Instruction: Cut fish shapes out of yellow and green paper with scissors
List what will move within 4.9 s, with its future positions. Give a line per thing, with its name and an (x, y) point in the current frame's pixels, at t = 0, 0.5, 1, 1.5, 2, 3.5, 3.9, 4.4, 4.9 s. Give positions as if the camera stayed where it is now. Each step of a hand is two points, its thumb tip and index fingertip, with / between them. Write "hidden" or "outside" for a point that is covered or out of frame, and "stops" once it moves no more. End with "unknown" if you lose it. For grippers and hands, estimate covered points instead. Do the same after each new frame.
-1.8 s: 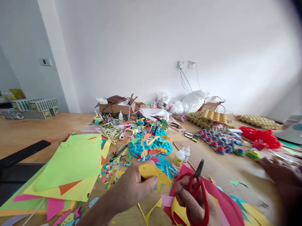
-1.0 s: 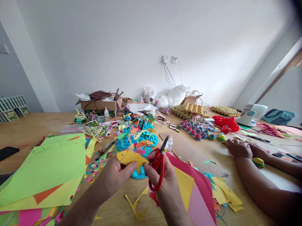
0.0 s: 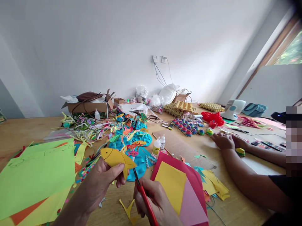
yellow paper fish: (118, 159) (123, 162) (119, 159) (121, 160) (123, 162) (124, 164) (122, 164) (127, 166) (128, 167)
left hand: (127, 164)/(125, 170) (131, 167)/(125, 175) (128, 163)/(123, 174) (128, 164)/(124, 178) (130, 165)/(124, 177) (134, 167)/(134, 174) (131, 167)/(127, 177) (135, 171)/(127, 185) (135, 171)/(128, 185)
right hand: (132, 190)/(137, 208) (130, 189)/(141, 204) (131, 192)/(140, 207) (133, 194)/(140, 205) (132, 190)/(139, 205) (133, 194)/(143, 209) (133, 196)/(142, 211) (136, 189)/(141, 207) (135, 187)/(141, 207)

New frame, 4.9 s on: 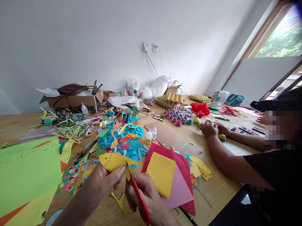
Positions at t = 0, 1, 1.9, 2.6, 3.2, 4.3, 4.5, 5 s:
yellow paper fish: (117, 162) (117, 161) (118, 162) (118, 163) (119, 163) (120, 167) (120, 166) (121, 169)
left hand: (124, 165)/(116, 180) (123, 164)/(116, 177) (124, 164)/(117, 179) (122, 164)/(118, 176) (121, 162)/(119, 173) (123, 163)/(118, 175) stops

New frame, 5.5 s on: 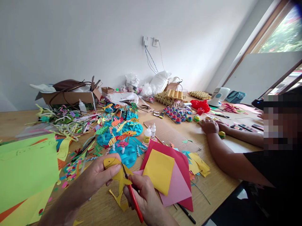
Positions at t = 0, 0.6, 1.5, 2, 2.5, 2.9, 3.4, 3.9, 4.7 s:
yellow paper fish: hidden hidden hidden (128, 202) (128, 200) (121, 192) (97, 198) hidden hidden
red-handled scissors: (131, 190) (134, 195) (146, 219) outside stops
left hand: (121, 166)/(115, 177) (124, 168)/(116, 178) (128, 169)/(124, 173) (119, 181)/(123, 183) (119, 181)/(115, 186) (114, 176)/(110, 181) (98, 178)/(98, 179) unknown
right hand: (121, 190)/(128, 198) (121, 191)/(133, 203) (146, 214)/(150, 223) outside (139, 212)/(140, 209) (124, 214)/(125, 190) (128, 187)/(124, 191) (134, 183)/(130, 183) (140, 187)/(137, 189)

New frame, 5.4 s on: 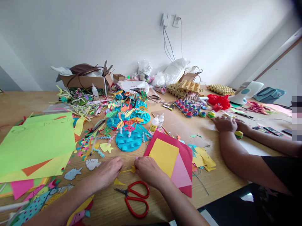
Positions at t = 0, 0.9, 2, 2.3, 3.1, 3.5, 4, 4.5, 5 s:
curved yellow paper scrap: (123, 175) (127, 170) (128, 169) (129, 162) hidden hidden hidden hidden hidden
light green paper sheet: (39, 141) (39, 141) (39, 141) (39, 141) (39, 141) (39, 141) (39, 141) (32, 142) (31, 141)
left hand: (116, 169)/(120, 174) (124, 164)/(126, 169) (128, 164)/(135, 163) (128, 161)/(131, 163) (163, 185)/(166, 172) (122, 181)/(131, 183) (71, 149)/(75, 138) (46, 154)/(63, 144) (57, 147)/(63, 146)
right hand: (140, 165)/(136, 167) (133, 163)/(130, 165) (132, 162)/(130, 163) (131, 159)/(129, 161) (184, 153)/(178, 152) (193, 151)/(190, 155) (193, 150)/(192, 145) (181, 155)/(178, 153) (168, 161)/(165, 161)

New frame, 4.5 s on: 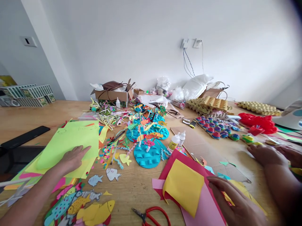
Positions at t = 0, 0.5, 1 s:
left hand: (77, 155)/(90, 148) (86, 151)/(90, 150) (85, 152)/(83, 150)
right hand: (213, 186)/(207, 182) (195, 191)/(190, 188) (184, 196)/(180, 199)

